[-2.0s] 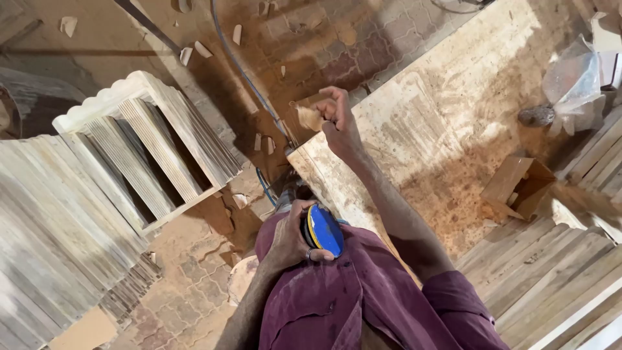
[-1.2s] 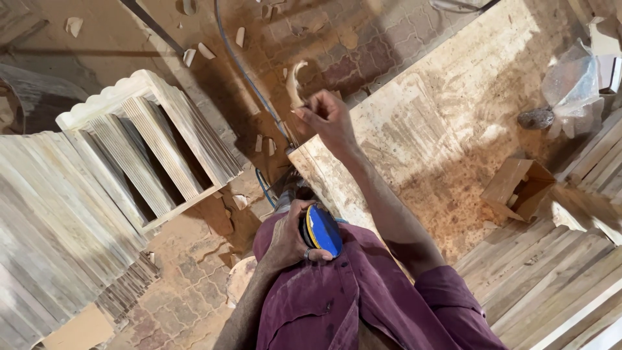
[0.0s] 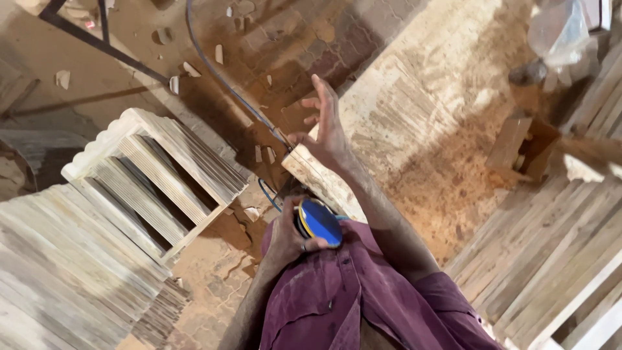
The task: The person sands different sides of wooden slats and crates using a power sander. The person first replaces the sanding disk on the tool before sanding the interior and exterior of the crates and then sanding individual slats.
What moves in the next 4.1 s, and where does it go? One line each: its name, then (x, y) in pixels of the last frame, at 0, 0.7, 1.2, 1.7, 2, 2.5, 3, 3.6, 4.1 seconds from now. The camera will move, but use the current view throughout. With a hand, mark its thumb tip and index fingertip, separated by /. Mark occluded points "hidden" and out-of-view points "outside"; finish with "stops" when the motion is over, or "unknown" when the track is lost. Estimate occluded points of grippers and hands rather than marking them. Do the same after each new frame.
black and yellow power sander: (315, 224) (425, 243) (440, 232) (452, 228) stops
tan P80 sanding disc: hidden hidden hidden hidden (496, 169) (452, 189) (482, 224) (477, 231) (478, 215)
left hand: (328, 246)/(307, 199) (415, 229)/(416, 211) (404, 212)/(398, 203) (396, 192)/(384, 185) (398, 190)/(386, 181) (459, 192)/(456, 184) (451, 223)/(486, 215) (446, 230)/(479, 216) (443, 217)/(495, 228)
right hand: (297, 127)/(300, 113) (381, 247)/(391, 228) (408, 227)/(409, 236) (472, 167)/(471, 169) (497, 173)/(497, 176) (462, 200)/(460, 197) (472, 231)/(483, 227) (475, 247)/(486, 241) (469, 246)/(494, 244)

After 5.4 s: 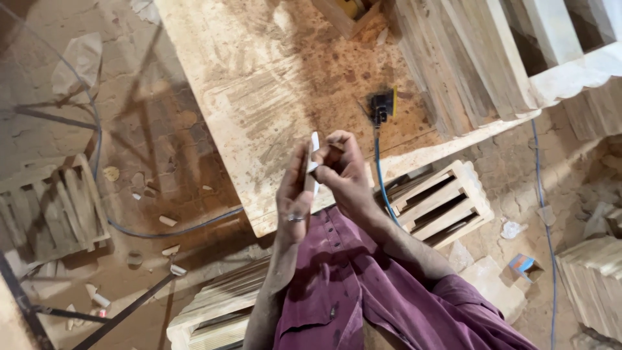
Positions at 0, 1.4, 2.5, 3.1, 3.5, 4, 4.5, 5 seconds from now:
tan P80 sanding disc: (313, 163) (303, 167) (296, 171) (301, 173) (265, 178) (248, 190) (240, 231) (302, 200)
white backing paper half: hidden hidden hidden (311, 184) (324, 196) (307, 185) (201, 236) (87, 290)
white backing paper half: hidden hidden hidden hidden (291, 187) (278, 187) (248, 212) (120, 186)
left hand: (310, 194)/(299, 149) (288, 172)/(298, 158) (275, 178)/(283, 167) (289, 189)/(282, 169) (233, 180)/(246, 173) (227, 206)/(247, 203) (205, 254)/(200, 232) (264, 220)/(278, 170)
right hand: (318, 169)/(325, 142) (298, 175)/(289, 167) (314, 154)/(303, 146) (322, 179)/(325, 177) (350, 190)/(347, 190) (299, 177)/(291, 160) (274, 193)/(271, 176) (313, 173)/(310, 172)

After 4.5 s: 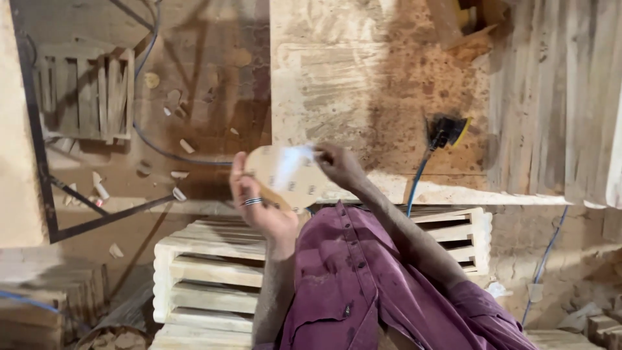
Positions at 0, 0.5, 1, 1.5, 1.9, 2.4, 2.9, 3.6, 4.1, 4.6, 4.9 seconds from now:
black and yellow power sander: (447, 131) (447, 131) (447, 131) (435, 153) (446, 155) (452, 174) (447, 193) (469, 185) (466, 182) (470, 174) (466, 167)
tan P80 sanding disc: (284, 178) (345, 176) (365, 165) (362, 133) (360, 129) (410, 155) (437, 167) (437, 169) (438, 168) (441, 161) (443, 157)
white backing paper half: (249, 165) (120, 168) hidden hidden hidden hidden hidden hidden hidden hidden hidden
white backing paper half: (291, 164) (190, 82) hidden hidden hidden hidden hidden hidden hidden hidden hidden
left hand: (244, 184)/(245, 162) (313, 178)/(340, 137) (386, 192)/(379, 132) (350, 130)/(365, 109) (346, 120)/(363, 102) (383, 164)/(419, 128) (406, 160)/(461, 129) (415, 166)/(462, 140) (415, 166)/(460, 134) (419, 160)/(455, 127) (424, 152)/(452, 122)
right hand: (315, 157)/(318, 141) (362, 156)/(359, 154) (358, 191)/(353, 196) (412, 160)/(420, 177) (439, 173)/(428, 176) (485, 207)/(428, 206) (476, 219)/(430, 225) (477, 214)/(428, 224) (469, 212)/(425, 218) (473, 205)/(439, 221) (472, 201)/(443, 212)

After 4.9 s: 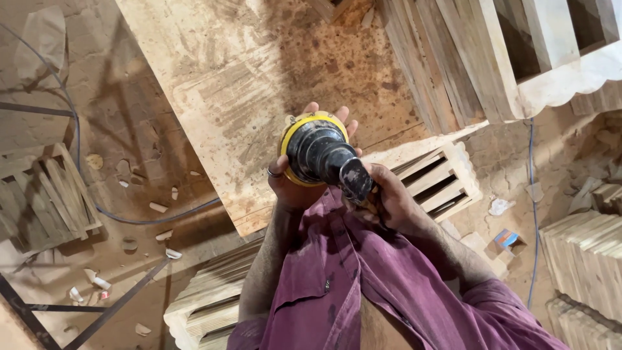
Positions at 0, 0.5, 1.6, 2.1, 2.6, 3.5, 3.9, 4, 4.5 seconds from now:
black and yellow power sander: (324, 156) (322, 154) (332, 164) (453, 202) (334, 90) (352, 106) (316, 163) stops
tan P80 sanding disc: (313, 147) (316, 136) (315, 144) (244, 121) (299, 140) (270, 142) (278, 142) (293, 144) (297, 152)
left hand: (281, 159)/(314, 104) (271, 149)/(310, 138) (299, 135)/(302, 148) (227, 109)/(241, 124) (276, 135)/(302, 117) (257, 149)/(288, 114) (260, 166)/(294, 98) (270, 178)/(306, 98) (273, 185)/(318, 104)
right hand: (373, 166)/(352, 187) (358, 175)/(338, 175) (369, 193)/(345, 187) (392, 176)/(363, 159) (362, 159)/(336, 141) (397, 161)/(349, 149) (375, 199)/(341, 200) (372, 201)/(335, 198) (370, 206)/(335, 202)

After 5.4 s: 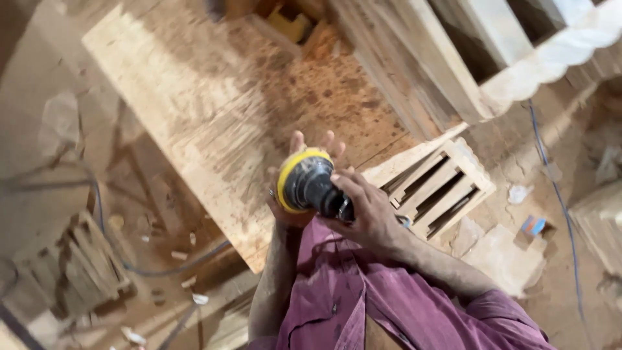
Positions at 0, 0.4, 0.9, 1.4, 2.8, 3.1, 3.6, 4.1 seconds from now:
black and yellow power sander: (313, 185) (367, 201) (402, 240) (404, 245) (328, 102) (331, 95) (321, 93) (317, 72)
slatted wooden crate panel: (510, 29) (510, 29) (545, 7) (333, 173) (252, 140) (256, 135) stops
left hand: (265, 168)/(298, 130) (371, 136)/(375, 111) (494, 82)/(491, 57) (402, 56)/(370, 53) (266, 153)/(245, 143) (266, 152)/(246, 139) (269, 142)/(244, 131) (300, 178)/(286, 158)
right hand: (324, 222)/(338, 179) (362, 223)/(395, 198) (392, 253)/(429, 239) (398, 259)/(430, 241) (327, 110)/(336, 93) (328, 106)/(337, 90) (318, 101)/(324, 83) (316, 78)/(323, 58)

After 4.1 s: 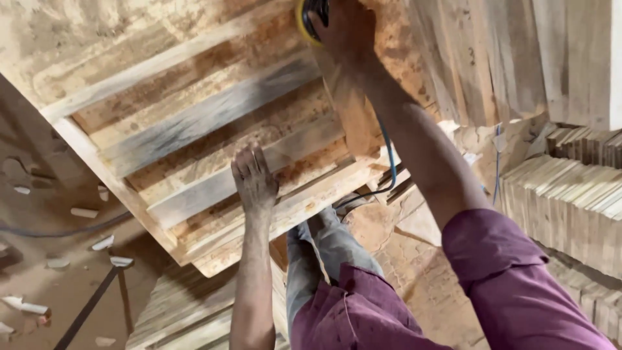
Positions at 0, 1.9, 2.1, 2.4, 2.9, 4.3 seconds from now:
black and yellow power sander: (316, 17) hidden (382, 156) (377, 141) (360, 142) (116, 155)
slatted wooden crate panel: (219, 131) (219, 131) (219, 131) (219, 131) (223, 170) (174, 213)
left hand: (270, 174)/(253, 147) (274, 179)/(240, 154) (270, 177)/(244, 154) (276, 177)/(247, 154) (289, 196)/(256, 177) (192, 218)/(162, 222)

